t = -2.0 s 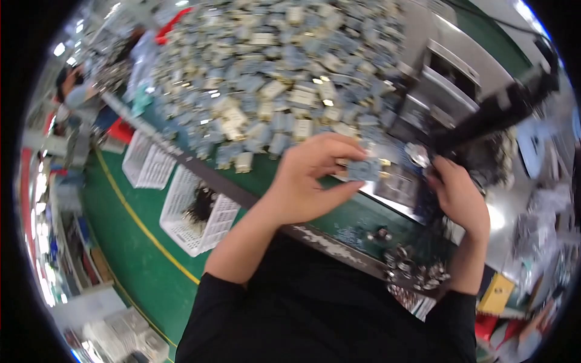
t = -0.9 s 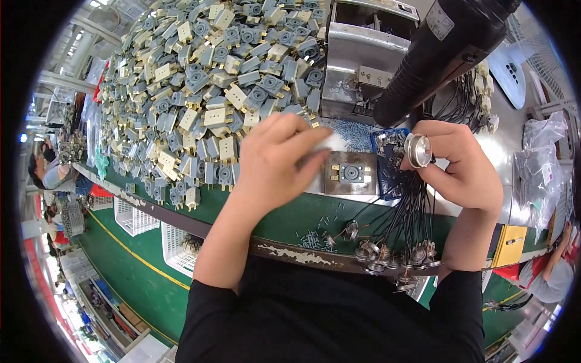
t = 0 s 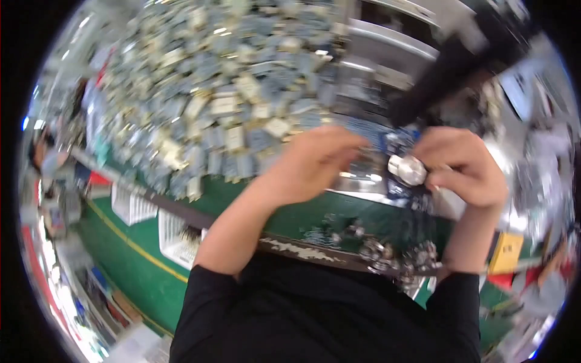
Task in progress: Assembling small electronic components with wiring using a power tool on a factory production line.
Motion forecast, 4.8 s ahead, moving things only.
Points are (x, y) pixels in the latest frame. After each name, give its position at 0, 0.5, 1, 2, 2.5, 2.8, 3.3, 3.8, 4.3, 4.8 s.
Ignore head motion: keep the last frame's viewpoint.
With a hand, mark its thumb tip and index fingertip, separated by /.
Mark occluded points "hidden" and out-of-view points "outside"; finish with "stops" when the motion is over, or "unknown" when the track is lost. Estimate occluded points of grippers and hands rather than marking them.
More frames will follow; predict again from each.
round metal capsule with black wire: (409, 170) (436, 159) (438, 160) (384, 155) (380, 159) (375, 160) (368, 163) (373, 173) stops
left hand: (348, 155)/(369, 143) (379, 185)/(384, 169) (385, 184)/(393, 168) (363, 189)/(374, 163) (371, 180)/(373, 164) (371, 189)/(373, 162) (369, 174)/(375, 148) (374, 187)/(378, 163) (371, 184)/(372, 164) (376, 188)/(379, 167)
right hand: (431, 184)/(424, 174) (443, 167)/(442, 161) (447, 170)/(445, 159) (412, 164)/(408, 151) (412, 166)/(407, 155) (408, 168)/(403, 155) (402, 169)/(398, 157) (406, 176)/(398, 169) (398, 175)/(394, 169) (411, 168)/(405, 162)

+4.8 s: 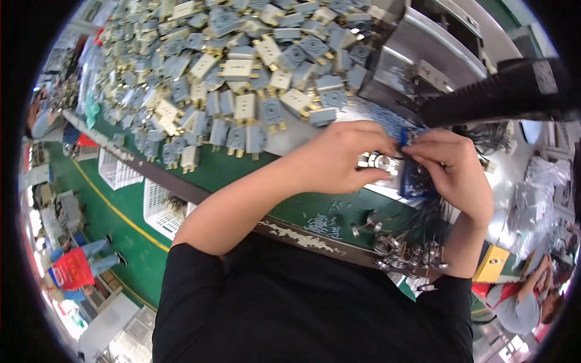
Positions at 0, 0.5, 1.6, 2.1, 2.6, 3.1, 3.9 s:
black electric screwdriver: (508, 93) (508, 93) (508, 93) (525, 70) (518, 63) (525, 119) (511, 156)
right hand: (420, 163)/(416, 156) (421, 169)/(410, 162) (545, 132)/(493, 35) unknown

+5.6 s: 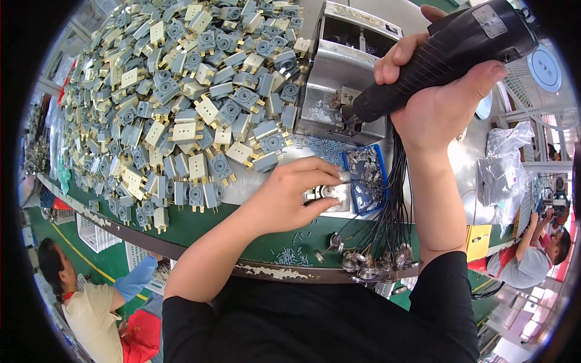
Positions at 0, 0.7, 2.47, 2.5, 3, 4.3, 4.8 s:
gray and cream switch housing: (316, 192) (317, 193) hidden hidden (324, 209) (465, 96) (473, 140)
round metal capsule with black wire: (327, 191) (329, 191) (321, 190) (322, 190) (338, 205) hidden hidden
black electric screwdriver: (445, 56) (444, 56) (406, 170) (411, 165) (431, 98) (429, 93) (429, 93)
round metal capsule with black wire: (320, 257) (320, 257) (320, 257) (320, 257) (320, 257) (320, 257) (296, 228)
left hand: (332, 204)/(337, 185) (333, 205)/(338, 186) (336, 204)/(336, 183) (336, 204)/(336, 184) (338, 212)/(338, 198) (343, 239)/(348, 216) (323, 261)/(338, 239)
right hand: (500, 90)/(465, 29) (517, 93)/(409, 18) (484, 235)/(355, 99) (489, 226)/(360, 86) (463, 109)/(387, 86) (448, 75)/(466, 80) (491, 141)/(485, 143)

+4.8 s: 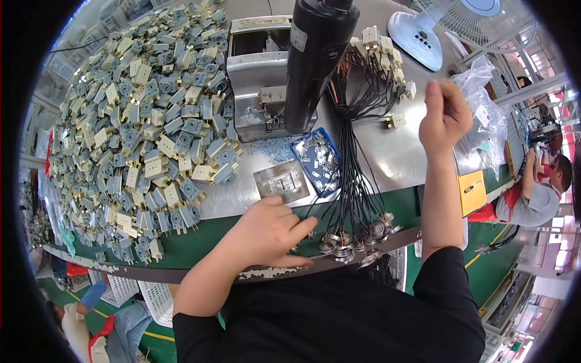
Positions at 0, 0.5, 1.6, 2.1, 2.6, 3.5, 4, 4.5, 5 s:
round metal capsule with black wire: (272, 223) (239, 204) (283, 190) (289, 186) (286, 203) (296, 135) (309, 148) (291, 141) (284, 158)
left hand: (305, 250)/(310, 226) (256, 209)/(248, 198) (258, 182)/(282, 172) (260, 187)/(281, 162) (280, 231)/(269, 190) (267, 165)/(261, 158) (274, 159)/(291, 175) (278, 159)/(270, 154) (298, 180)/(305, 177)
right hand: (430, 83)/(426, 88) (292, 193)/(269, 159) (299, 182)/(286, 173) (295, 184)/(286, 175) (288, 196)/(290, 183) (308, 160)/(294, 143) (325, 156)/(316, 146) (308, 162)/(295, 142) (317, 170)/(304, 165)

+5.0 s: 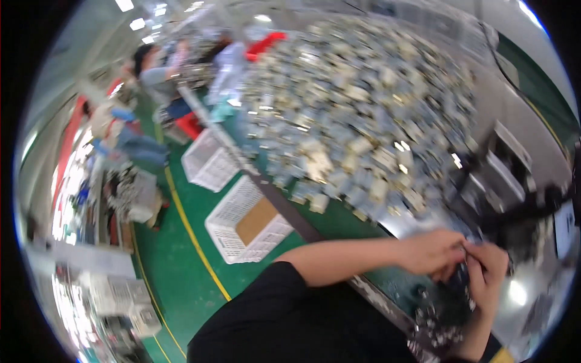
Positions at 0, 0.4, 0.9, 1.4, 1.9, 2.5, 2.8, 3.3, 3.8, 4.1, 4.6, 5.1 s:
round metal capsule with black wire: (455, 233) (451, 240) (458, 246) (434, 249) (431, 247) (442, 245) (478, 245) (500, 244) (493, 248) (484, 268) (487, 259) (481, 255)
gray and cream switch housing: hidden (377, 155) (377, 155) (378, 159) (374, 159) (419, 215) (448, 248) stops
left hand: (461, 257)/(460, 258) (454, 243)/(450, 250) (453, 257)/(457, 243) (370, 168)/(376, 155) (370, 170)/(379, 151) (413, 235)/(424, 201) (441, 258)/(452, 242) (438, 256)/(447, 248) (439, 216)/(439, 212) (441, 221)/(442, 216) (439, 249)/(447, 243) (441, 253)/(445, 247)
right hand: (471, 260)/(468, 251) (465, 252)/(461, 235) (468, 260)/(469, 240) (466, 266)/(469, 260) (471, 255)/(471, 250) (477, 257)/(481, 251) (490, 259)/(493, 243) (504, 260)/(504, 251) (500, 261)/(501, 250) (493, 275)/(493, 264) (488, 278)/(484, 268) (483, 270)/(482, 256)

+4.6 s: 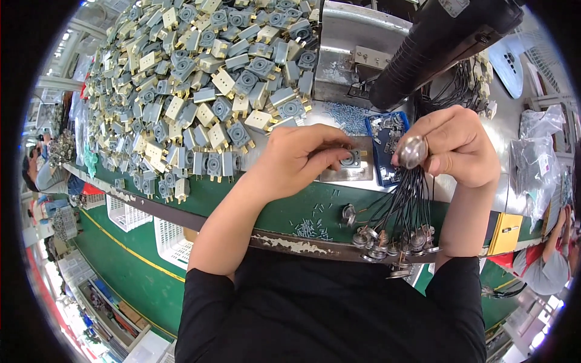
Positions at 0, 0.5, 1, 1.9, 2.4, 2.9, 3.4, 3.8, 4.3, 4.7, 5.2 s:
round metal capsule with black wire: (413, 152) (400, 149) (359, 145) (337, 146) (349, 159) (350, 159) (350, 159) (350, 159) (351, 159) (350, 158) (358, 160)
gray and cream switch housing: (348, 159) (348, 159) (348, 159) (348, 159) (335, 160) (335, 160) (335, 161) (337, 161) (337, 161) (336, 160) (344, 163)
left hand: (341, 160)/(347, 147) (345, 163)/(348, 154) (348, 176)/(347, 145) (346, 161)/(341, 127) (354, 172)/(351, 148) (353, 174)/(353, 151) (352, 173)/(354, 151) (354, 175)/(354, 150) (353, 175)/(350, 151) (354, 173)/(354, 145) (361, 173)/(367, 152)
right hand: (429, 183)/(416, 164) (415, 171)/(402, 151) (389, 163)/(383, 144) (378, 144)/(372, 131) (383, 156)/(377, 151) (379, 158)/(375, 152) (381, 147)/(377, 141) (378, 150)/(372, 142) (374, 151)/(366, 136) (369, 152)/(364, 134) unknown

